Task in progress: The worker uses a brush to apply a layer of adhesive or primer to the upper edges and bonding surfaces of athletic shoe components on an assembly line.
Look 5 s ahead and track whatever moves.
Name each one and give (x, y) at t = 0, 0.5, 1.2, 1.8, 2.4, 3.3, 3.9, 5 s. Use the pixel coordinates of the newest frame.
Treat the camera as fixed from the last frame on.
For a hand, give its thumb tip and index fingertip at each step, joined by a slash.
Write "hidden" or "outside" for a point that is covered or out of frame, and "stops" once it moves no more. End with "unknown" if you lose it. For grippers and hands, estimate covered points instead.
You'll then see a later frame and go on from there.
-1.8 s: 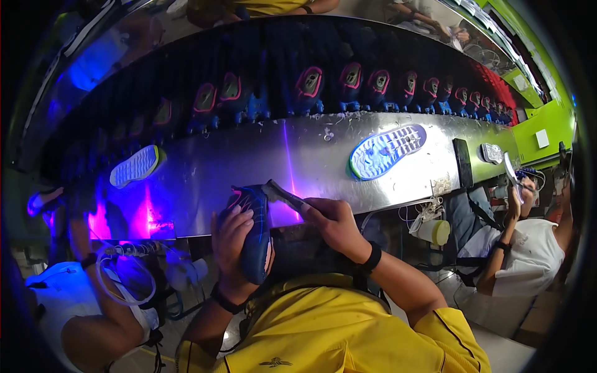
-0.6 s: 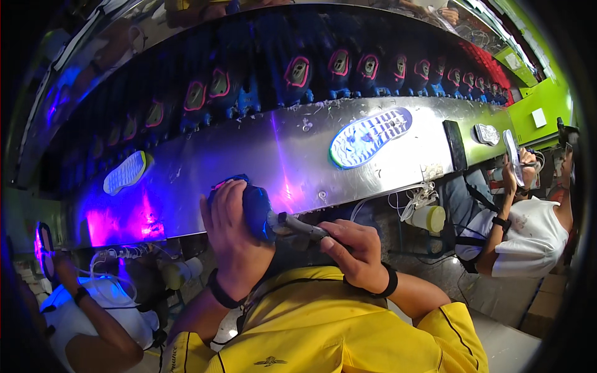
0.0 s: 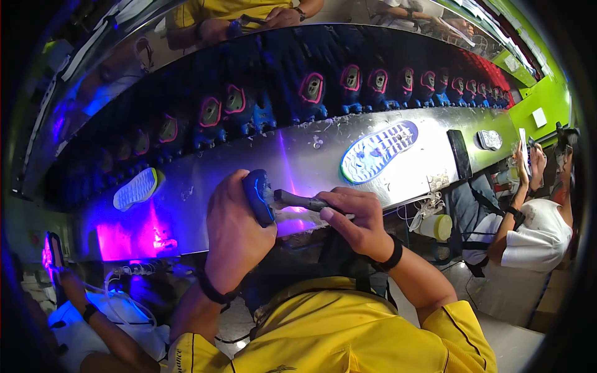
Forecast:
dark-handled glue brush: (300, 201) (277, 199) (275, 199) (289, 220) (295, 227) (282, 218) (263, 206) (275, 211)
navy shoe upper with pink trim: (257, 198) (232, 176) (241, 218) (243, 227) (227, 211) (225, 212) (222, 222) (220, 225)
left hand: (267, 213)/(249, 172) (251, 206)/(225, 165) (247, 228)/(221, 184) (246, 241)/(225, 188) (222, 218)/(208, 174) (201, 196)/(216, 189) (196, 212)/(231, 219) (199, 228)/(235, 239)
right hand: (324, 212)/(317, 198) (294, 212)/(290, 202) (298, 212)/(297, 202) (314, 231)/(312, 219) (324, 238)/(320, 227) (318, 230)/(313, 214) (305, 212)/(296, 190) (300, 217)/(296, 204)

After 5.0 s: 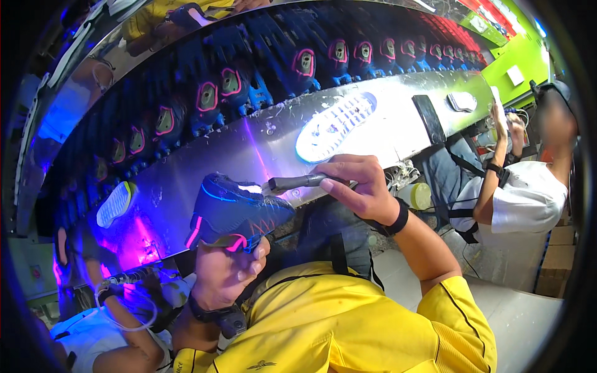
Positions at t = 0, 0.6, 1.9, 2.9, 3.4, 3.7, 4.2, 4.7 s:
dark-handled glue brush: (298, 182) (352, 142) (324, 161) (229, 220) (225, 225) (228, 249) (224, 261) (232, 260)
navy shoe upper with pink trim: (239, 210) (272, 117) (232, 86) stops
navy shoe upper with pink trim: (233, 90) (233, 90) (188, 153) (201, 259) (198, 262) (196, 263) (191, 262) (189, 247)
left hand: (218, 218)/(259, 221) (267, 113)/(266, 99) (174, 159)/(177, 141) (217, 269)/(187, 252) (213, 271)/(185, 257) (211, 273)/(181, 258) (208, 272)/(175, 252) (207, 255)/(170, 226)
right hand: (325, 183)/(317, 171) (370, 156)/(358, 152) (339, 181)/(332, 173) (241, 222)/(243, 228) (237, 228)/(240, 230) (241, 251)/(243, 254) (243, 266)/(244, 264) (255, 271)/(248, 259)

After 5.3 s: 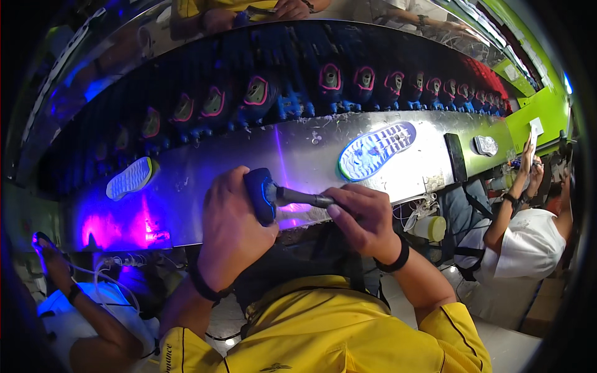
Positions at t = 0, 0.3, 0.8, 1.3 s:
dark-handled glue brush: (303, 198) (280, 188) (275, 194) (279, 175)
navy shoe upper with pink trim: (259, 196) (236, 180) (223, 170) (249, 221)
left hand: (269, 216)/(247, 169) (252, 205)/(228, 161) (232, 199)/(205, 147) (263, 254)/(230, 184)
right hand: (333, 209)/(326, 195) (298, 200)/(291, 187) (289, 207)/(287, 198) (303, 189)/(299, 180)

